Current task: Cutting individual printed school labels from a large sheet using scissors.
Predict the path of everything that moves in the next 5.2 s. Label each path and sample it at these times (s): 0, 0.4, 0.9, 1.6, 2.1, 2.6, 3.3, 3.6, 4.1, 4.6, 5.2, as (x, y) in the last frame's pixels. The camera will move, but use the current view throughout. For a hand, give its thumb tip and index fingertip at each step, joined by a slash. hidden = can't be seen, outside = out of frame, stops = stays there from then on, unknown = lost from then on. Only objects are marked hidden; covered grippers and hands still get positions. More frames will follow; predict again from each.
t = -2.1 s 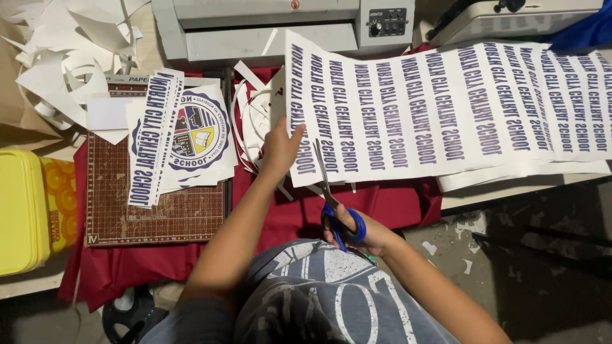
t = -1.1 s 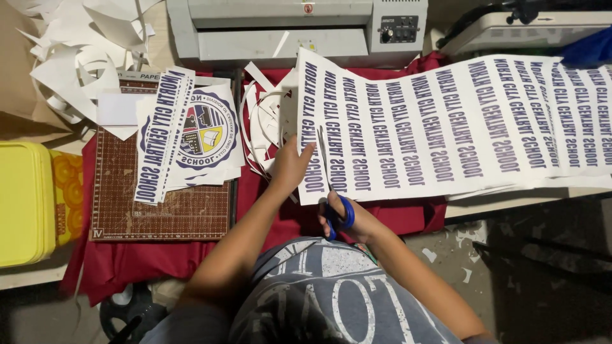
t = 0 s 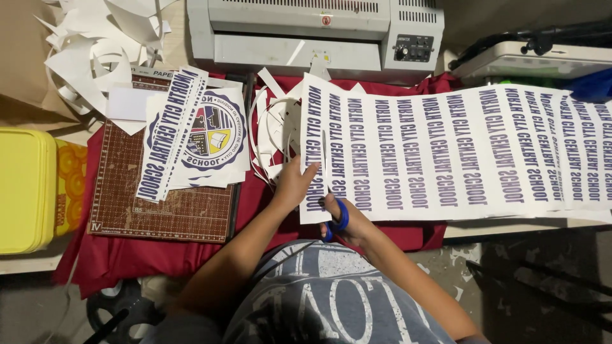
blue-handled scissors: (330, 198) (334, 184) (336, 191) (336, 185) (334, 182) (333, 179) (332, 172) (330, 169) (374, 115) (388, 133) (341, 199)
printed school name label: (314, 150) (317, 155) (317, 157) (317, 168) (314, 167) (315, 171) (315, 172) (314, 171) (322, 166) (284, 166) (262, 148)
left hand: (318, 164)/(315, 160) (319, 169)/(319, 166) (309, 128)/(310, 138) (309, 138)/(313, 145) (309, 141)/(314, 147) (307, 129)/(312, 136) (310, 134)/(311, 145) (308, 136)/(310, 144) (326, 161)/(329, 160) (297, 161)/(309, 156) (299, 139)/(302, 132)
right hand: (329, 192)/(318, 209) (336, 182)/(315, 193) (330, 190)/(319, 206) (332, 184)/(315, 194) (329, 184)/(318, 192) (327, 183)/(318, 192) (325, 176)/(319, 187) (324, 173)/(317, 184) (349, 139)/(354, 134) (359, 138)/(361, 135) (345, 220)/(331, 211)

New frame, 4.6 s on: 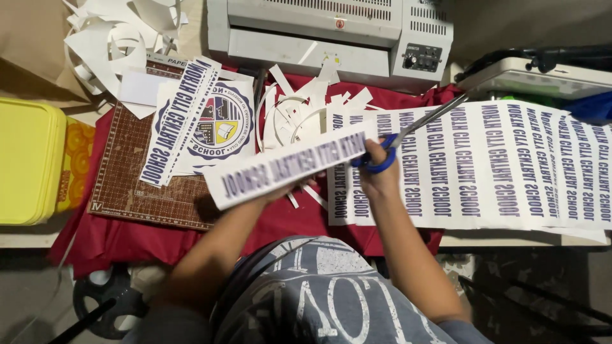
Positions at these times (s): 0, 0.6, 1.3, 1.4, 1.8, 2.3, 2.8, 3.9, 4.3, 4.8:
blue-handled scissors: (397, 139) (346, 201) (337, 193) (337, 192) (337, 191) (346, 184) (388, 148) (368, 245) (366, 234) (363, 231)
printed school name label: (292, 164) (271, 144) (277, 151) (277, 151) (278, 155) (280, 154) (359, 172) (339, 146) (341, 152) (339, 152)
left hand: (304, 160)/(317, 156) (308, 139)/(312, 132) (318, 147)/(322, 136) (319, 147)/(322, 136) (321, 152)/(324, 142) (325, 155)/(325, 151) (342, 219)/(354, 208) (340, 188)/(339, 192) (344, 189)/(345, 194) (343, 188)/(344, 193)
right hand: (367, 142)/(370, 139) (350, 221)/(335, 212) (340, 217)/(330, 214) (337, 215)/(330, 215) (338, 212)/(329, 212) (345, 195)/(335, 202) (372, 158)/(361, 154) (375, 260)/(361, 264) (370, 245)/(358, 253) (360, 240)/(357, 251)

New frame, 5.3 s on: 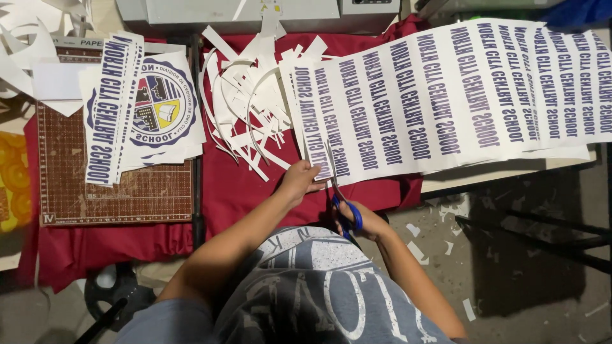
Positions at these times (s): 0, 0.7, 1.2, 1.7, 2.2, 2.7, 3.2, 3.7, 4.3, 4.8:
blue-handled scissors: (338, 195) (334, 192) (338, 192) (339, 185) (337, 185) (338, 185) (336, 184) (338, 177) (338, 169) (343, 144)
printed school name label: (313, 123) (314, 131) (314, 136) (315, 143) (314, 146) (319, 154) (320, 160) (323, 166) (324, 166) (317, 167)
left hand: (319, 166)/(322, 168) (320, 175)/(319, 178) (323, 179)/(322, 183) (326, 188)/(325, 191) (314, 155)/(316, 164) (315, 161)/(318, 169) (318, 168)/(319, 176) (321, 172)/(322, 181) (320, 174)/(319, 182) (311, 174)/(311, 179)
right hand: (340, 203)/(334, 213) (331, 194)/(329, 209) (330, 192)/(330, 206) (335, 181)/(329, 198) (332, 185)/(331, 202) (331, 185)/(326, 199) (328, 182)/(318, 192) (329, 176)/(323, 190) (330, 164)/(322, 180) (336, 146)/(330, 155)

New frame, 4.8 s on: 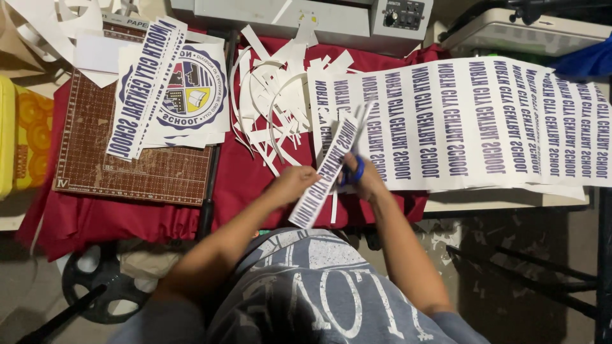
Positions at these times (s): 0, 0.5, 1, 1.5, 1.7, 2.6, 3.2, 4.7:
blue-handled scissors: (354, 153) (380, 128) (336, 157) (322, 172) (320, 171) (352, 118) (321, 127) (405, 183)
large printed label sheet: (435, 122) (435, 122) (435, 122) (435, 122) (435, 122) (435, 122) (435, 122) (449, 119)
printed school name label: (325, 172) (284, 154) (270, 121) (267, 123) (264, 121) (279, 135) (127, 101) (149, 100)
left hand: (320, 177)/(318, 183) (277, 145)/(287, 145) (300, 121)/(297, 110) (293, 119)/(293, 107) (292, 118)/(292, 106) (252, 161)/(256, 150) (127, 146)/(127, 131) (348, 166)/(358, 146)
right hand: (347, 153)/(339, 162) (349, 135)/(348, 133) (328, 174)/(325, 168) (324, 195)/(313, 190) (321, 192)/(313, 191) (349, 128)/(330, 129) (315, 144)/(306, 145) (387, 190)/(399, 183)

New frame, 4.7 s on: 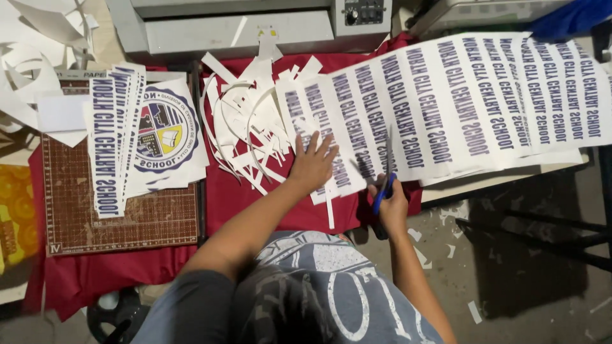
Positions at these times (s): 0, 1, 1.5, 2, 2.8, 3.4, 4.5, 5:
blue-handled scissors: (388, 177) (394, 177) (393, 177) (388, 177) (371, 180) (382, 177) (339, 215) (338, 206)
large printed label sheet: (413, 110) (414, 111) (414, 108) (417, 111) (410, 112) (404, 113) (394, 110) (398, 110)
printed school name label: (323, 139) (323, 139) (323, 139) (323, 139) (323, 139) (323, 139) (303, 134) (304, 141)
white paper offcut strip: (300, 139) (259, 103) (213, 112) stops
left hand: (331, 170)/(337, 148) (290, 119)/(282, 113) (316, 140)/(307, 134) (306, 135)/(306, 118) (310, 127)/(301, 104) (311, 169)/(301, 147) (314, 178)/(315, 157) (318, 183)/(319, 162)
right hand: (371, 187)/(383, 178) (373, 185)/(377, 182) (371, 184)/(375, 181) (367, 187)/(373, 182) (358, 189)/(366, 180) (364, 191)/(369, 187) (343, 225)/(340, 238) (342, 214)/(336, 227)

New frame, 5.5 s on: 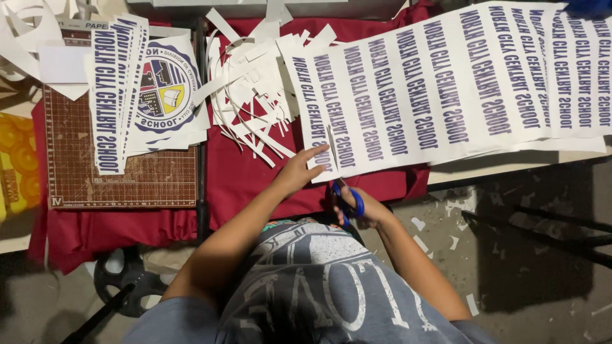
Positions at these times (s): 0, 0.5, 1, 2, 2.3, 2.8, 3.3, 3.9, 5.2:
blue-handled scissors: (340, 183) (341, 180) (338, 167) (335, 150) (331, 133) (334, 130) (334, 125) (356, 80) (336, 148)
large printed label sheet: (417, 92) (414, 95) (413, 99) (419, 96) (420, 92) (423, 92) (427, 93) (443, 88) (443, 88)
printed school name label: (311, 114) (301, 118) (295, 121) (296, 82) (295, 71) (291, 62) (299, 66) (281, 87) (238, 55)
left hand: (324, 168)/(327, 146) (313, 143)/(309, 121) (308, 144)/(306, 119) (308, 131)/(305, 109) (310, 128)/(307, 104) (311, 119)/(305, 94) (313, 125)/(311, 99) (298, 115)/(311, 91) (310, 93)/(313, 85)
right hand: (342, 188)/(335, 202) (336, 182)/(334, 195) (335, 165)/(332, 186) (330, 153)/(331, 171) (335, 137)/(325, 157) (334, 133)/(327, 152) (333, 125)/(326, 143) (342, 90)/(335, 100) (335, 174)/(328, 168)

